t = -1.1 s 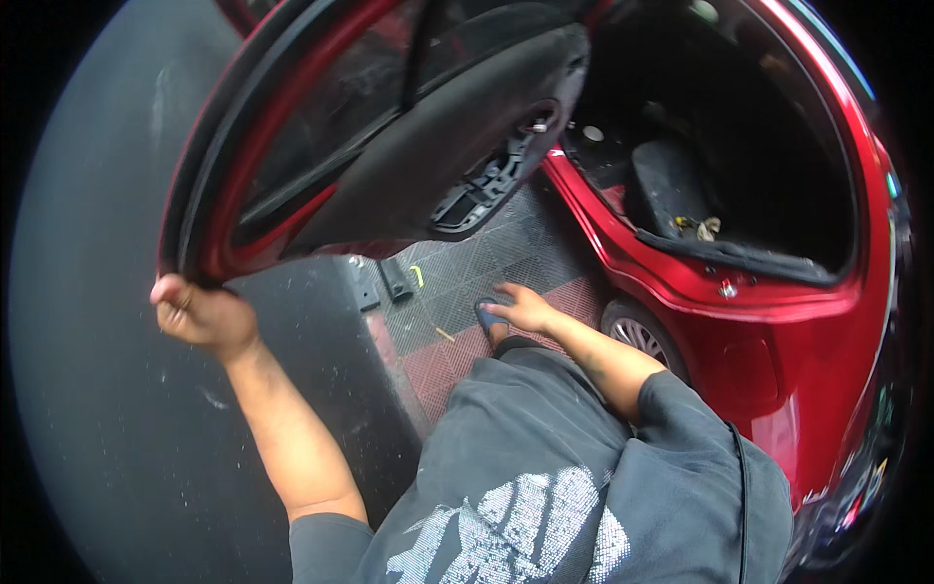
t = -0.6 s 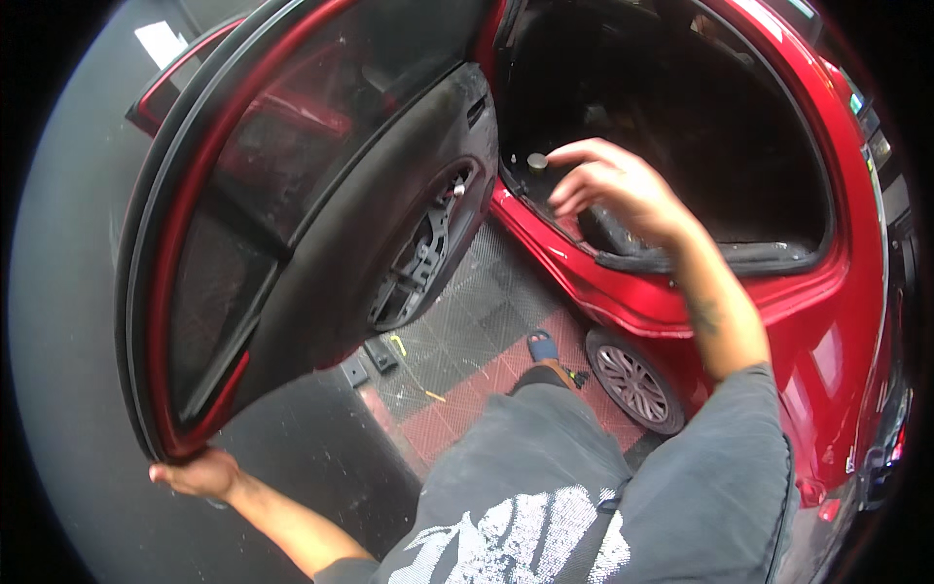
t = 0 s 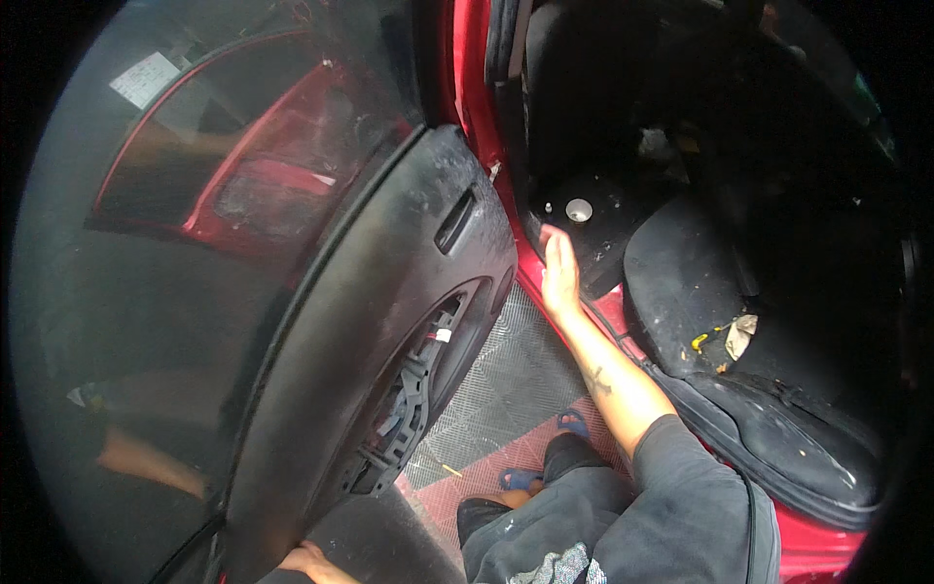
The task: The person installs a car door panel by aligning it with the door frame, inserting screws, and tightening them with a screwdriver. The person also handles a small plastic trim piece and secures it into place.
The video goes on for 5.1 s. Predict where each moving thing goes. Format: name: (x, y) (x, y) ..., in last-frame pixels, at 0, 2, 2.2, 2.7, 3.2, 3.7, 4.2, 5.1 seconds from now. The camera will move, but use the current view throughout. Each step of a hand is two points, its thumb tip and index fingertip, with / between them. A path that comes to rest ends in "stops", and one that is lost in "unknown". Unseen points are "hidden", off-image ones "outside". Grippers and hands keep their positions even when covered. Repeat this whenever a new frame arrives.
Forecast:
red car door with dark trim panel: (343, 343) (340, 328) (351, 331) (295, 328) (339, 406) (314, 363) (363, 404) (367, 397)
right hand: (552, 239)/(544, 231) (522, 230)/(530, 213) (512, 228)/(505, 216) (542, 239)/(551, 221) (508, 201)/(526, 178) (466, 396)/(463, 375) (498, 371)/(495, 355) (577, 339)/(593, 312)

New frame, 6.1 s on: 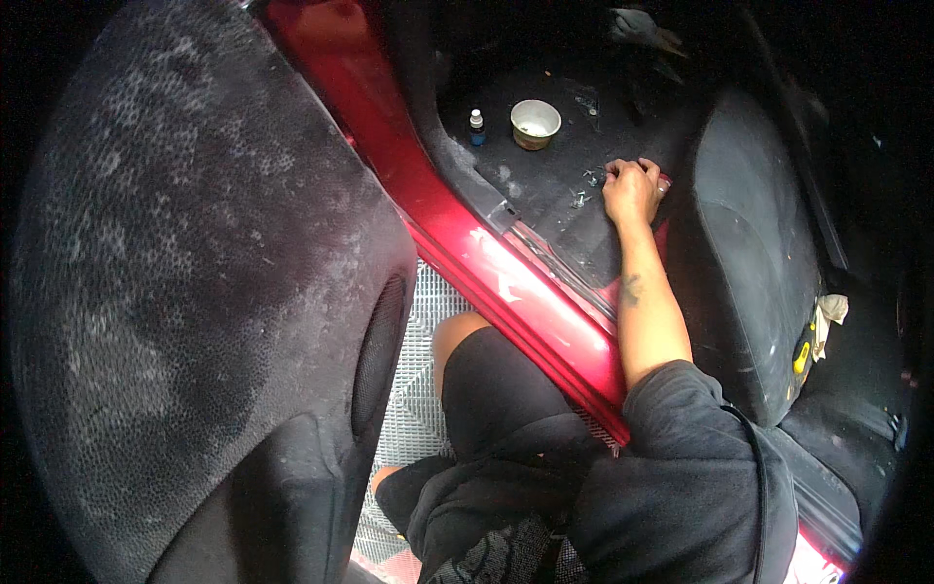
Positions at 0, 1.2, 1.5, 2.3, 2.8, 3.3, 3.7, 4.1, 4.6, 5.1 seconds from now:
yellow and black screwdriver: (804, 347) (804, 347) (804, 347) (804, 347) (804, 347) (804, 347) (837, 330) (859, 317) (513, 567) (489, 576)
small metal screw: (593, 177) (599, 147) (601, 138) hidden hidden hidden hidden hidden hidden hidden
small metal screw: (582, 197) (574, 203) (594, 173) hidden hidden hidden hidden hidden hidden hidden
right hand: (612, 179)/(611, 170) (582, 184)/(585, 184) (608, 134)/(602, 136) (532, 209)/(537, 220) (514, 218)/(521, 224) (832, 192)/(835, 199) (788, 287)/(795, 292) (848, 260)/(829, 255) (482, 576)/(491, 564) (464, 581)/(471, 573)

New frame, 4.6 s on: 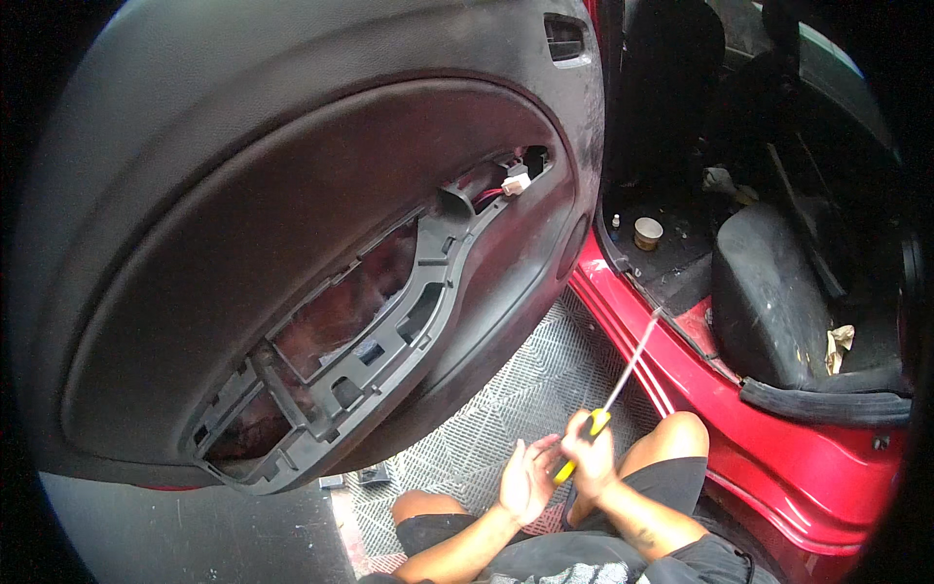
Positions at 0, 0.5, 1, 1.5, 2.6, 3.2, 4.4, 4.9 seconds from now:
yellow and black screwdriver: (598, 419) (570, 442) (553, 468) (540, 481) (572, 456) (644, 456) (596, 290) (588, 282)
small metal screw: hidden hidden hidden (474, 456) (503, 419) (601, 355) (451, 221) (441, 219)
small metal screw: hidden hidden hidden (468, 468) hidden hidden (532, 302) (526, 300)
left hand: (524, 443)/(554, 441) (523, 431)/(541, 435) (487, 446)/(488, 442) (466, 452)/(466, 443) (492, 420)/(504, 414) (596, 367)/(612, 352) (479, 262)/(492, 220) (476, 260)/(495, 218)
right hand: (565, 438)/(573, 438) (540, 457)/(549, 451) (559, 488)/(568, 480) (552, 496)/(560, 486) (594, 471)/(593, 450) (689, 464)/(702, 420) (633, 337)/(619, 284) (638, 329)/(611, 282)

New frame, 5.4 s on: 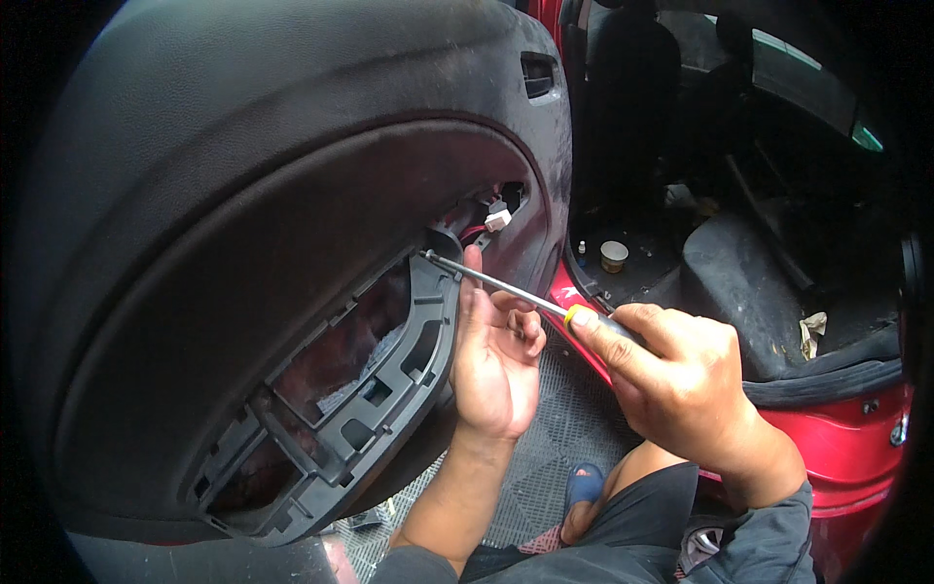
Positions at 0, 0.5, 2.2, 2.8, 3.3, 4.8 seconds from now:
yellow and black screwdriver: (572, 315) (567, 307) (579, 292) (589, 283) (572, 284) (564, 309)
left hand: (469, 295)/(480, 252) (488, 282)/(501, 263) (472, 262)/(499, 242) (485, 258)/(502, 238) (469, 260)/(492, 240) (467, 297)/(495, 269)
right hand: (625, 353)/(589, 316) (621, 346)/(612, 303) (665, 302)/(655, 353) (667, 283)/(654, 304) (643, 339)/(635, 290) (634, 372)/(595, 301)

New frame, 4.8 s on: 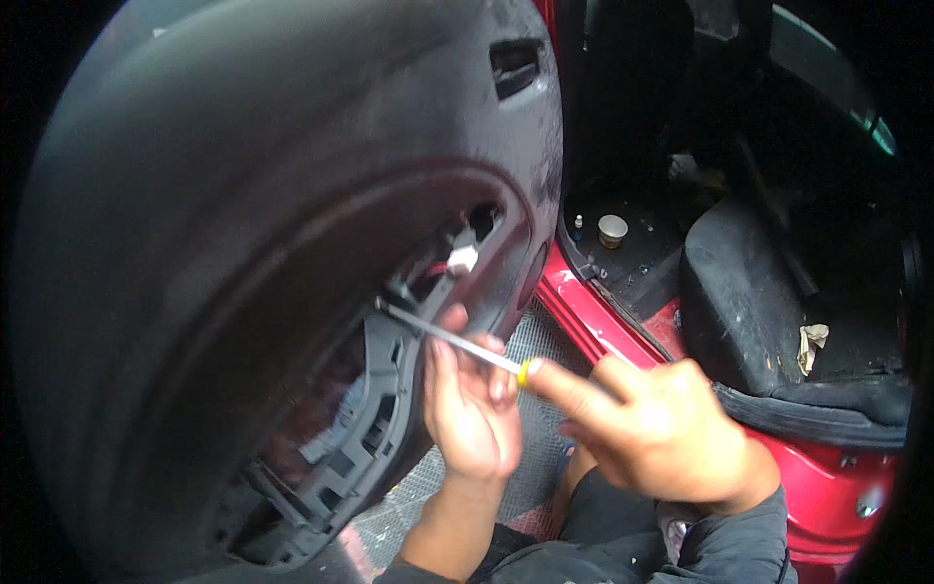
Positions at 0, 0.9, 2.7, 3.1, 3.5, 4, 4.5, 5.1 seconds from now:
yellow and black screwdriver: (522, 372) outside outside (386, 575) (389, 566) (374, 566) (362, 582) (375, 579)
small metal screw: hidden (339, 526) (303, 472) (276, 472) (278, 466) (249, 469) (236, 475) (244, 481)
left hand: (428, 348)/(457, 314) (318, 534)/(311, 512) (306, 499)/(304, 471) (314, 509)/(284, 460) (327, 526)/(284, 470) (326, 495)/(345, 491) (336, 473)/(337, 500) (335, 488)/(349, 483)
right hand: (589, 435)/(553, 372) outside outside outside/(400, 569) outside/(403, 547) (421, 580)/(425, 567) outside outside

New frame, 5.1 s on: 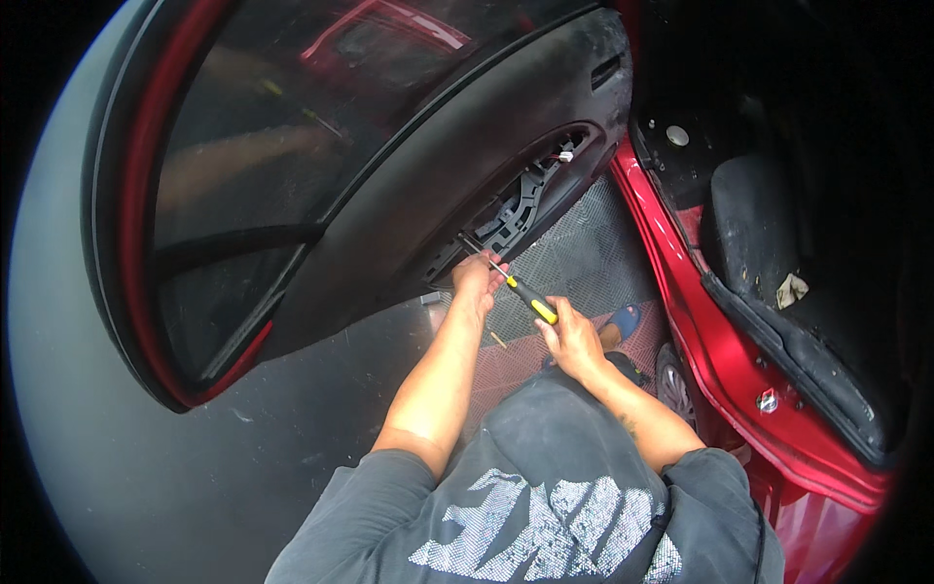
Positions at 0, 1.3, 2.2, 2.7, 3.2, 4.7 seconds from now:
red car door with dark trim panel: (423, 168) (423, 168) (423, 168) (384, 212) (410, 175) (525, 95)
yellow and black screwdriver: (511, 280) (510, 274) (518, 278) (515, 284) (513, 281) (729, 268)
left hand: (484, 252)/(490, 251) (488, 250)/(489, 247) (315, 358)/(308, 340) (145, 395)/(168, 367) (146, 391)/(160, 366) (494, 164)/(487, 136)
right hand: (537, 316)/(549, 301) (547, 288)/(531, 303) (529, 303)/(525, 277) (519, 295)/(519, 282) (516, 292)/(519, 274) (721, 274)/(732, 268)

